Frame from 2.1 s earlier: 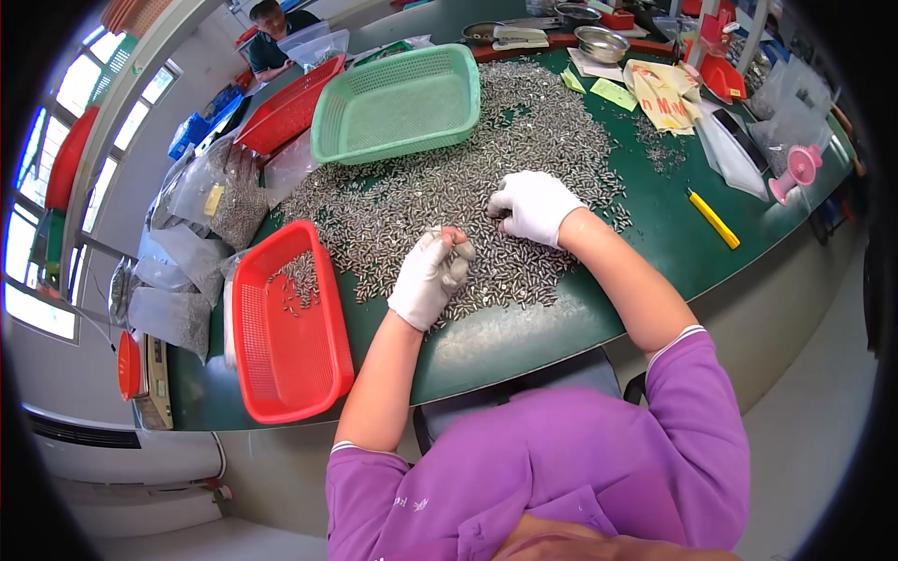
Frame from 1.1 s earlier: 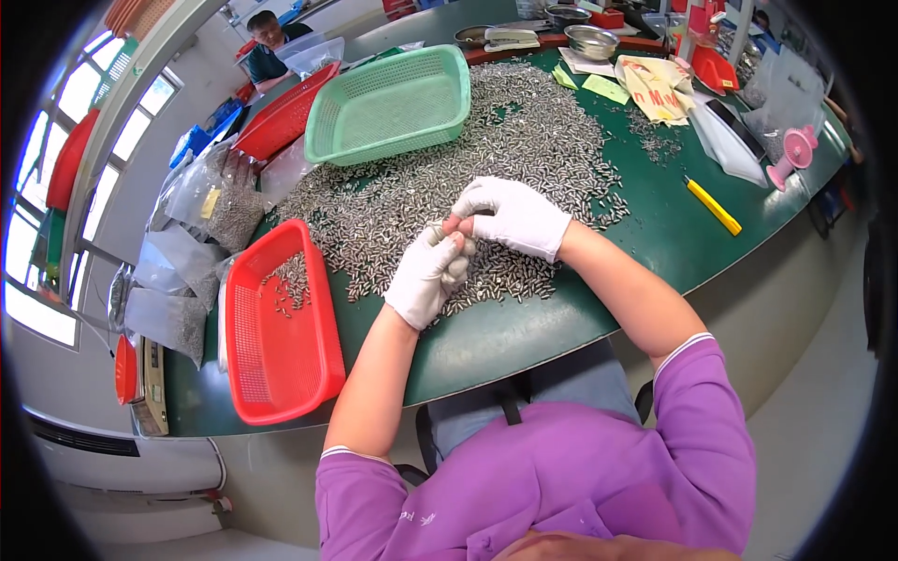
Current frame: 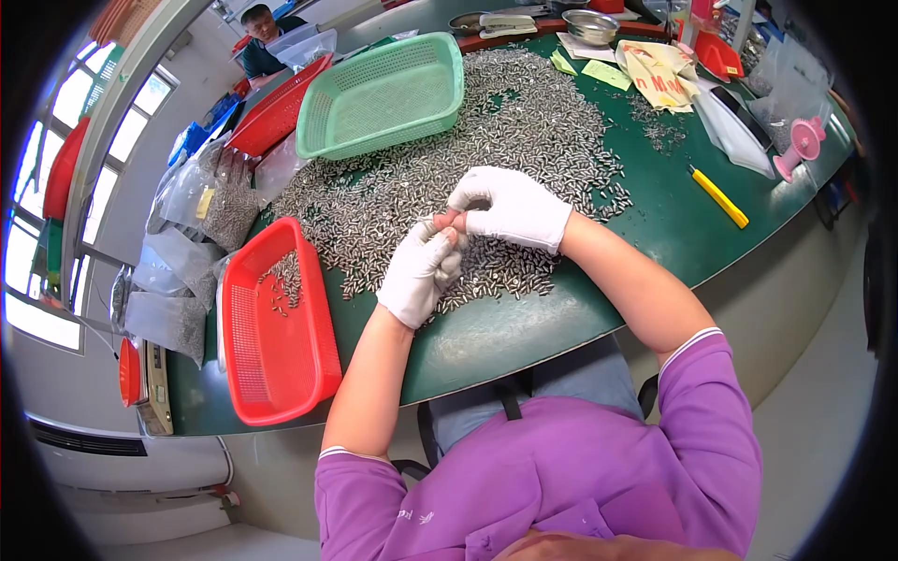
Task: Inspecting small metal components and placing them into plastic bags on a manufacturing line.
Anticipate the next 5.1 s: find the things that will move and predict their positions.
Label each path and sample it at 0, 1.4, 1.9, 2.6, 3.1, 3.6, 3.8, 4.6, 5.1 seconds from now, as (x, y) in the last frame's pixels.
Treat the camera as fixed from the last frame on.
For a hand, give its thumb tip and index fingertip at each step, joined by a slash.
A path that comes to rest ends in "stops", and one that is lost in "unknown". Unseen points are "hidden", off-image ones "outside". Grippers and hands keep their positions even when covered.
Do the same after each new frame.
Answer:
handful of small metal components: (448, 237) (435, 244) (440, 235) (441, 234) (440, 238) (428, 238) (430, 239) (440, 238) (439, 239)
left hand: (450, 227)/(456, 222) (422, 217)/(443, 224) (437, 221)/(446, 222) (441, 221)/(451, 217) (433, 221)/(444, 223) (416, 217)/(432, 215) (424, 220)/(432, 218) (442, 223)/(447, 223) (432, 219)/(447, 221)
right hand: (464, 222)/(457, 212) (477, 227)/(479, 222) (456, 213)/(449, 207) (459, 211)/(458, 203) (470, 223)/(469, 216) (467, 226)/(467, 218) (470, 217)/(472, 210) (452, 220)/(447, 206) (471, 207)/(475, 203)

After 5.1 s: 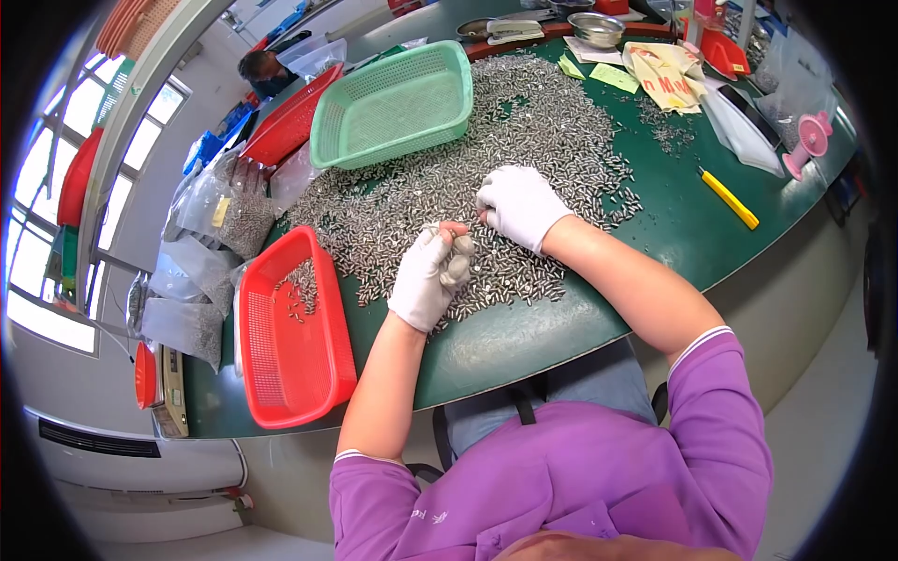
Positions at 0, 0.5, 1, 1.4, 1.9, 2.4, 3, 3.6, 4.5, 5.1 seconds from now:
right hand: (482, 214)/(487, 211) (493, 212)/(496, 210) (465, 224)/(458, 212) (477, 220)/(479, 220) (481, 219)/(480, 218) (477, 219)/(479, 214) (476, 226)/(475, 218) (459, 227)/(453, 217) (472, 224)/(474, 221) (462, 220)/(456, 215)

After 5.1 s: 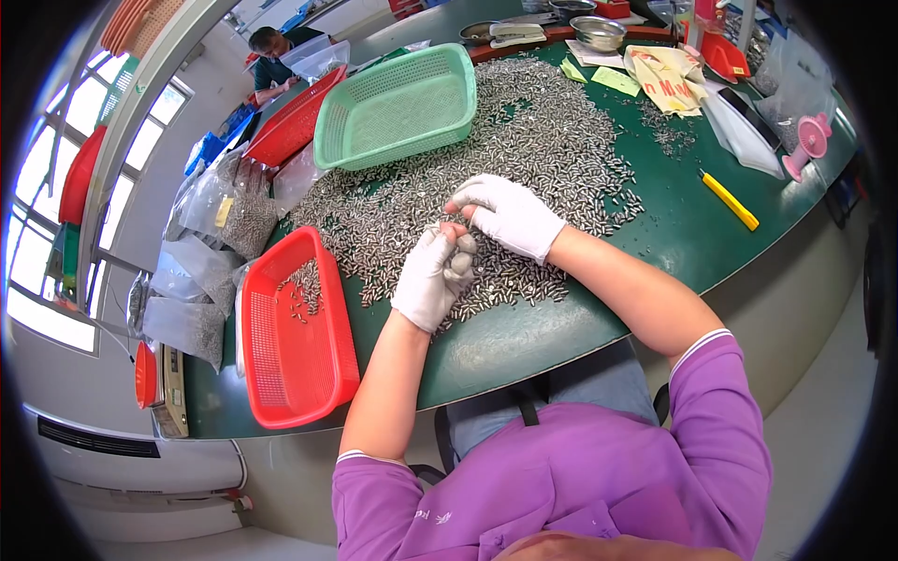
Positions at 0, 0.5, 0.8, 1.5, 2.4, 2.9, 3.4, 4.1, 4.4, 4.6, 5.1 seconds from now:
left hand: (447, 226)/(461, 226) (439, 228)/(457, 228) (440, 227)/(453, 224) (441, 225)/(453, 224) (446, 226)/(456, 225) (431, 225)/(448, 230) (448, 227)/(458, 223) (434, 225)/(448, 222) (428, 222)/(446, 225) (432, 223)/(447, 227) (447, 226)/(457, 232)
right hand: (465, 222)/(460, 217) (473, 229)/(473, 225) (474, 225)/(475, 222) (468, 215)/(464, 208) (458, 234)/(457, 220) (475, 222)/(477, 216) (460, 229)/(455, 220) (495, 197)/(496, 196) (489, 215)/(491, 213) (489, 219)/(490, 216) (466, 225)/(469, 213)

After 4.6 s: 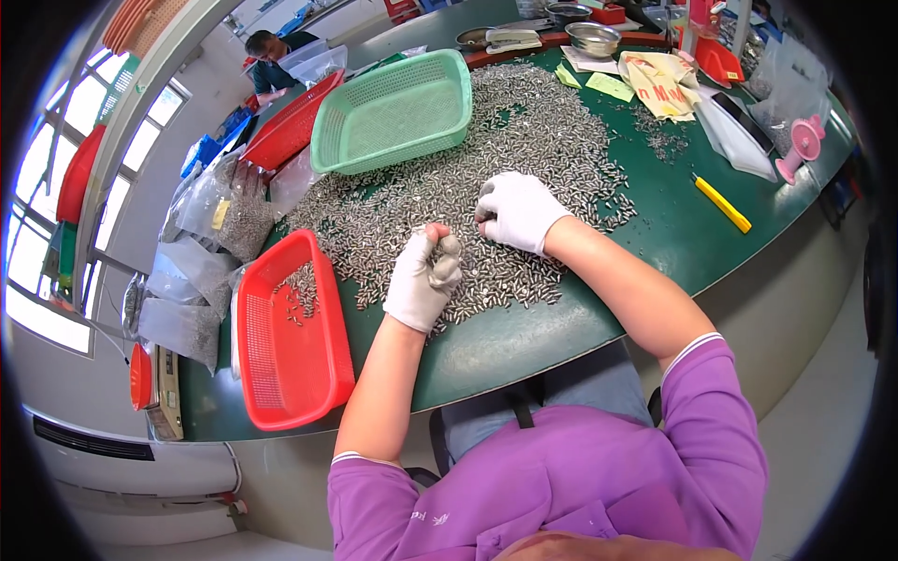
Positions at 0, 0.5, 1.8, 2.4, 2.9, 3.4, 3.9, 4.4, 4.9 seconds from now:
handful of small metal components: (435, 251) (443, 253) (449, 250) (440, 245) (283, 312) (290, 299) stops
few small metal components: hidden hidden hidden hidden hidden hidden hidden (451, 185) (507, 182)
left hand: (427, 226)/(443, 230) (442, 229)/(452, 235) (444, 232)/(456, 232) (430, 223)/(445, 222) (271, 292)/(250, 293) (458, 228)/(459, 226) (420, 221)/(425, 222) (418, 215)/(423, 212) (444, 229)/(449, 221)
right hand: (484, 223)/(485, 220) (461, 228)/(464, 216) (461, 211)/(462, 204) (475, 191)/(466, 182) (477, 187)/(460, 177) (461, 219)/(439, 195) (523, 149)/(516, 133) (449, 190)/(448, 180) (513, 184)/(508, 177)

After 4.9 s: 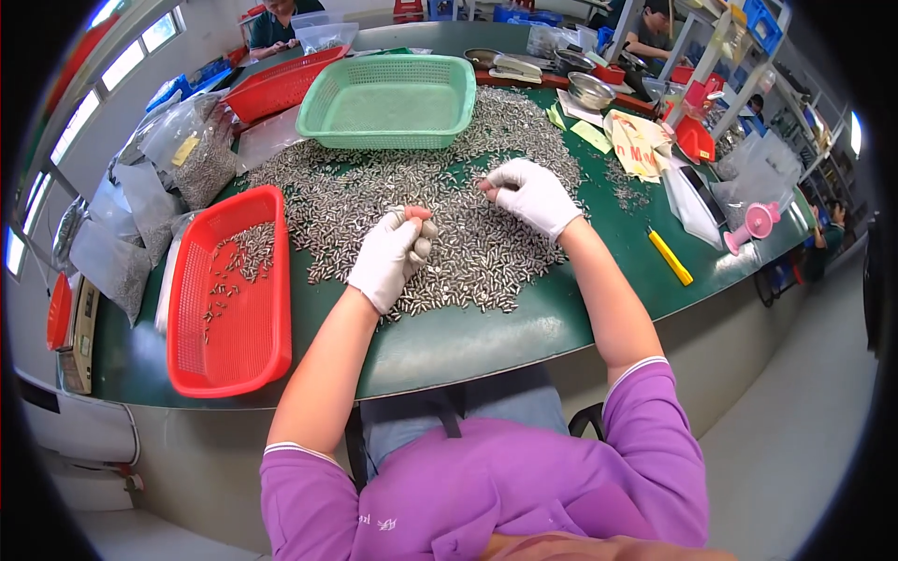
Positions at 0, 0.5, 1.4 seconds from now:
few small metal components: (485, 192) (460, 221) (429, 250)
left hand: (418, 220)/(424, 214) (433, 229)/(442, 221) (431, 229)/(444, 240)
right hand: (491, 195)/(487, 188) (468, 218)/(466, 213) (469, 228)/(466, 218)

